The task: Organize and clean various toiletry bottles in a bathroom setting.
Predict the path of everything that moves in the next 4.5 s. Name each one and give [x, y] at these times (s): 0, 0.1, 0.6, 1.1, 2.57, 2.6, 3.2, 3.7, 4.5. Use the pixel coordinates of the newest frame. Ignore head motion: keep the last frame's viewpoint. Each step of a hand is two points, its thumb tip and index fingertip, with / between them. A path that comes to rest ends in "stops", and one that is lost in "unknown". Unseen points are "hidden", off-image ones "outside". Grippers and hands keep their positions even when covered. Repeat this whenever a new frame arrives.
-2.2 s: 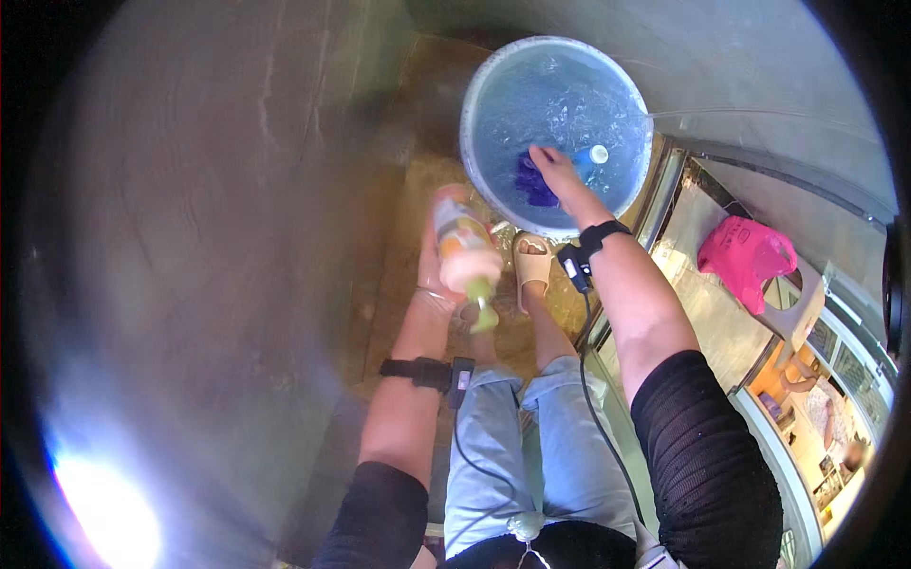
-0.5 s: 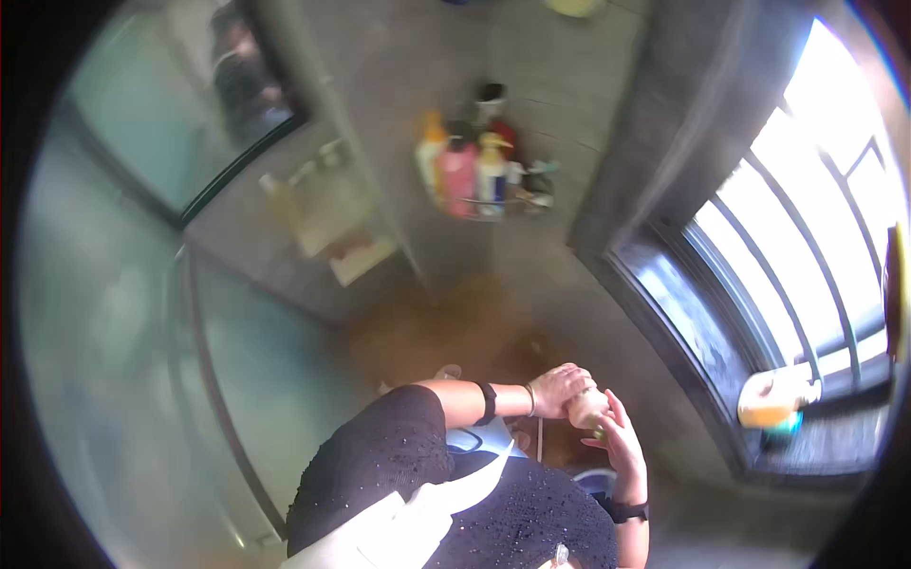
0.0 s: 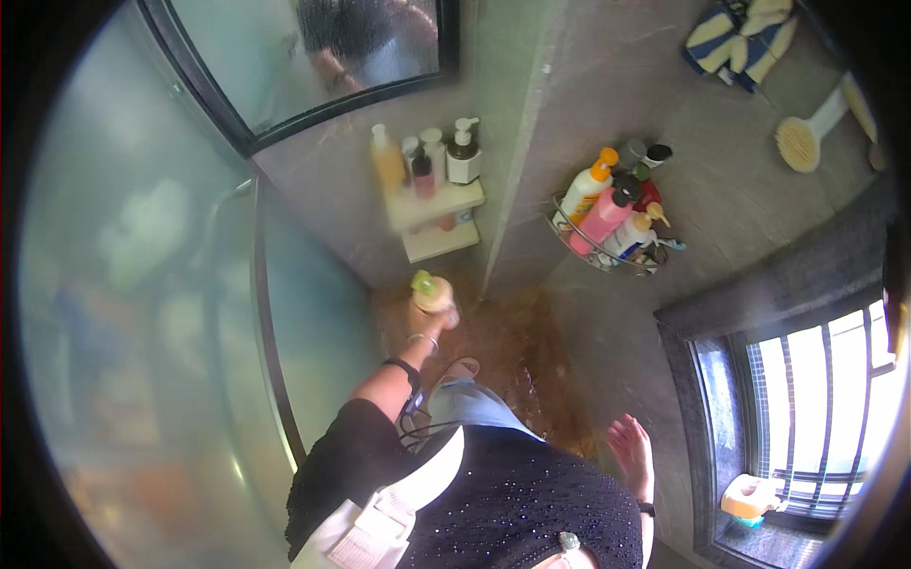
peach bottle with green pump: [434, 297] [403, 277] [402, 199] [382, 203] [393, 312] [391, 312] [400, 185] [456, 171] [437, 169]
pink bottle with black cap: [423, 175] [423, 175] [423, 175] [431, 174] [450, 228] [449, 230] hidden hidden hidden
small clear bottle with black cap: hidden hidden hidden [418, 190] [418, 190] [418, 190] [454, 220] [478, 268] [465, 245]
left hand: [455, 312]/[431, 290] [427, 287]/[402, 275] [427, 227]/[399, 206] [411, 231]/[383, 221] [418, 335]/[391, 326] [417, 335]/[390, 325] [421, 215]/[391, 191] [459, 197]/[438, 174] [452, 203]/[422, 182]
right hand: [635, 420]/[625, 417] [640, 431]/[632, 429] [632, 419]/[631, 417] [432, 197]/[457, 180] [445, 237]/[457, 225] [444, 239]/[456, 227] [447, 234]/[459, 224] [471, 280]/[481, 278] [458, 250]/[468, 239]

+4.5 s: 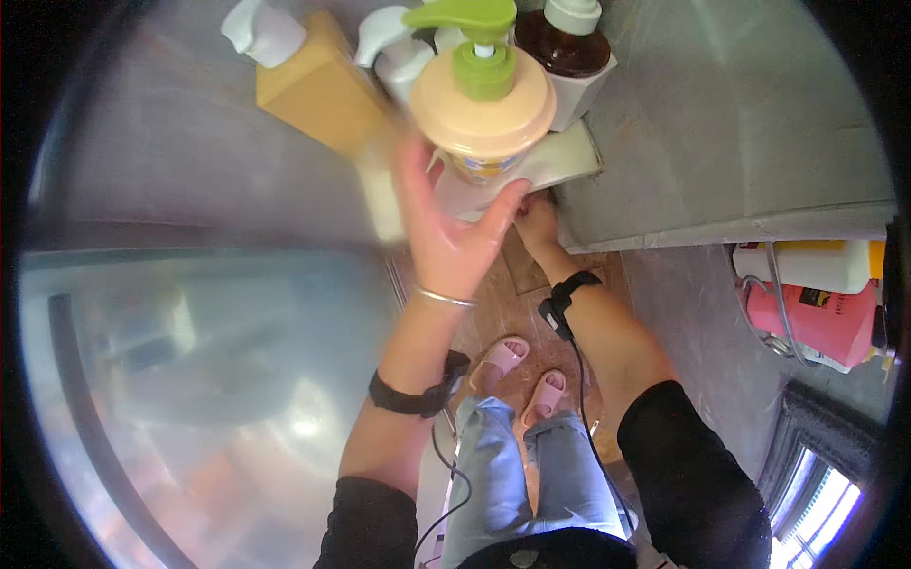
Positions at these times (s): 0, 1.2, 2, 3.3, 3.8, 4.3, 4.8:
peach bottle with green pump: [483, 114] [353, 188] [594, 118] [432, 107] stops
large cream pump bottle: outside outside outside [769, 557] [758, 553] [804, 526] [811, 503]
left hand: [517, 183]/[431, 129] [421, 225]/[366, 200] [572, 188]/[524, 137] [549, 316]/[535, 290] [611, 502]/[619, 475] [748, 524]/[766, 506] [743, 510]/[761, 480]
right hand: [507, 211]/[523, 192] [480, 162]/[477, 95] [699, 454]/[697, 447] [767, 559]/[765, 565] [759, 548]/[766, 554] [802, 512]/[814, 511] outside

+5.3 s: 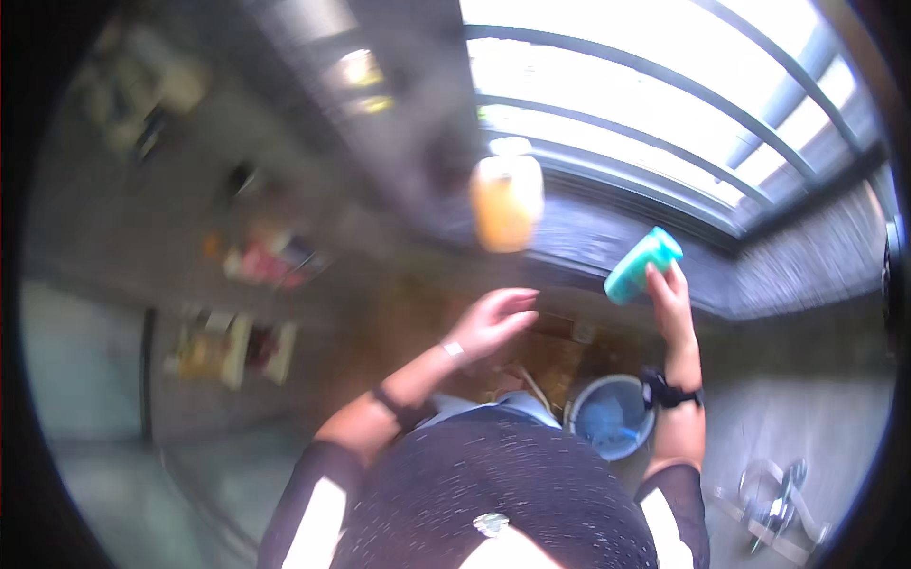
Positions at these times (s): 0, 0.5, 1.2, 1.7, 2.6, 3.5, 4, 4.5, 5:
large cream pump bottle: [507, 201] [507, 201] [507, 201] [507, 201] [510, 213] [384, 322] [458, 339] [616, 437] [653, 472]
teal bottle: [642, 266] [392, 361] [272, 368] [267, 365] [257, 360] [257, 360] [257, 360] hidden hidden
left hand: [531, 319]/[534, 295] [451, 368]/[438, 320] [299, 362]/[292, 366] [287, 358]/[282, 359] [347, 373]/[344, 365] [376, 365]/[353, 326] [419, 357]/[445, 339] [608, 407]/[610, 436] [660, 472]/[646, 463]
right hand: [651, 269]/[645, 253] [451, 345]/[451, 336] [405, 370]/[406, 361] [393, 367]/[394, 356] [523, 204]/[552, 173] [396, 301]/[392, 279] [445, 358]/[467, 336] [578, 453]/[597, 439] [667, 477]/[676, 476]

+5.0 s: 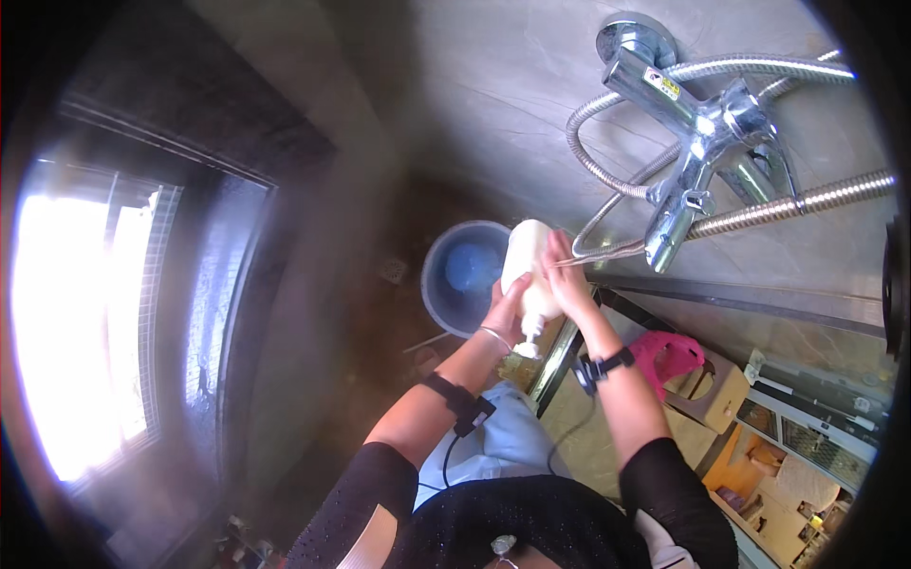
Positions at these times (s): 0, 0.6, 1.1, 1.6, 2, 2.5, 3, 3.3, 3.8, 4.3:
large cream pump bottle: [531, 272] [526, 261] [524, 290] [514, 288] [517, 301] [524, 273] [521, 272] [521, 268] [509, 264] [501, 229]
left hand: [525, 275]/[517, 275] [523, 297]/[495, 248] [493, 304]/[503, 271] [511, 334]/[489, 275] [476, 308]/[493, 286] [479, 263]/[493, 246] [513, 241]/[509, 226] [469, 221]/[491, 224] [446, 246]/[475, 237] [437, 251]/[455, 234]
right hand: [542, 258]/[551, 234] [557, 216]/[540, 224] [557, 247]/[539, 238] [536, 240]/[521, 249] [531, 246]/[508, 243] [572, 226]/[543, 229] [560, 251]/[548, 245] [582, 230]/[552, 223] [572, 230]/[550, 218] [559, 223]/[532, 209]

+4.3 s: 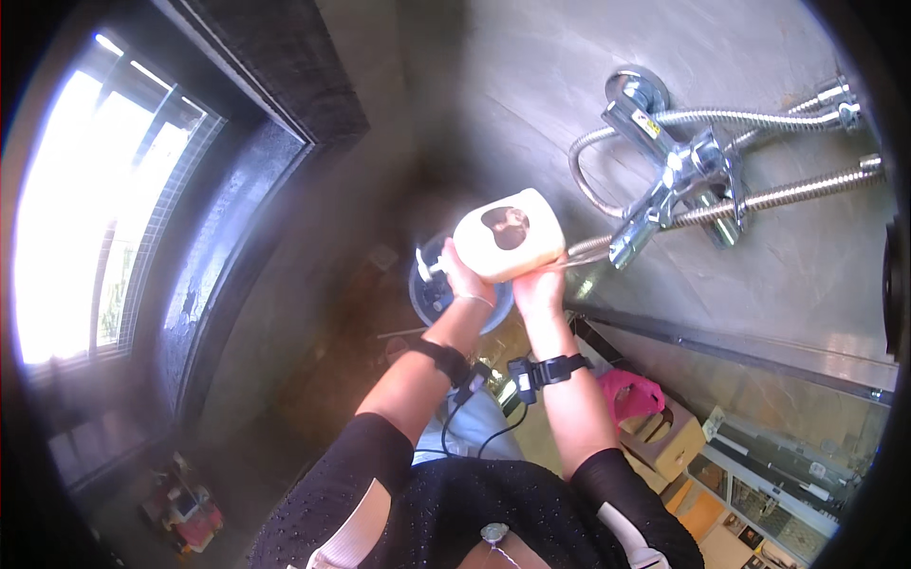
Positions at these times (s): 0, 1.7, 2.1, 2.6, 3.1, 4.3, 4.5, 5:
large cream pump bottle: [508, 236] [368, 346] [289, 461] [285, 533] [277, 568] outside outside outside
left hand: [447, 241]/[467, 232] [396, 327]/[381, 324] [279, 447]/[274, 449] [265, 531]/[257, 532] [283, 568]/outside outside outside outside
right hand: [561, 243]/[539, 225] [560, 222]/[549, 215] [466, 251]/[464, 233] [294, 523]/[250, 519] [297, 567]/[256, 565] outside outside outside

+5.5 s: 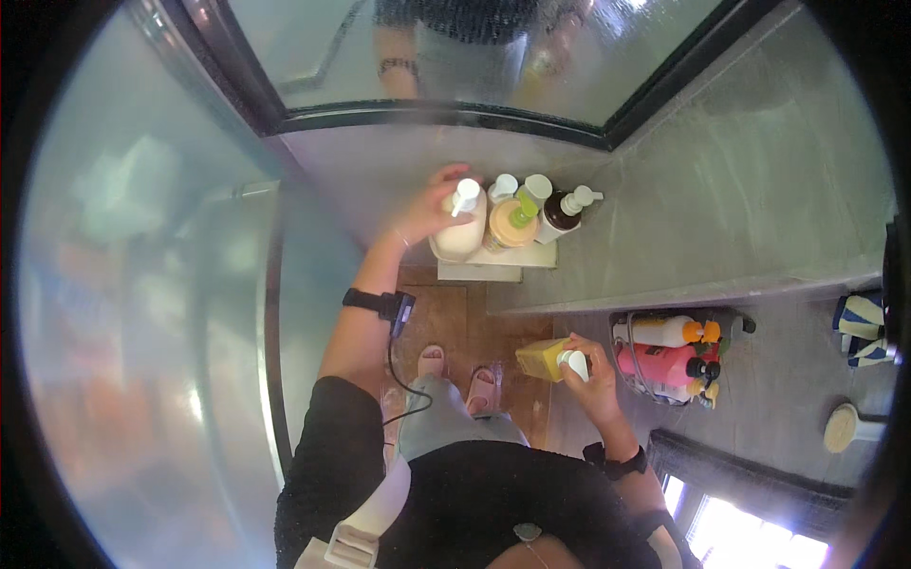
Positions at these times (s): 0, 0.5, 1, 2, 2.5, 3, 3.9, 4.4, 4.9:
peach bottle with green pump: [511, 223] [511, 223] [511, 223] [519, 222] [514, 267] [495, 278] [497, 288] [536, 314] [555, 293]
square yellow pump bottle: [545, 360] [536, 337] [474, 295] [458, 299] [498, 332] [507, 321] [502, 340] [525, 359] [508, 331]
slim white pump bottle with pink label: [503, 189] [503, 189] [503, 189] [503, 189] [503, 189] [503, 189] [542, 305] [553, 339] [582, 332]
pale greenish-white pump bottle: [535, 191] [535, 191] [535, 191] [535, 191] [535, 191] [530, 202] [566, 334] [580, 369] [604, 357]
left hand: [473, 227]/[478, 180] [476, 257]/[438, 206] [461, 316]/[439, 289] [467, 301]/[449, 284] [502, 335]/[495, 307] [506, 321]/[500, 293] [505, 342]/[504, 311] [516, 354]/[518, 335] [516, 341]/[513, 307]
right hand: [565, 367]/[572, 352] [557, 345]/[566, 334] [484, 299]/[492, 287] [495, 240]/[547, 205] [496, 287]/[526, 251] [515, 208]/[535, 177] [573, 317]/[575, 296] [572, 333]/[577, 315] [611, 332]/[618, 319]

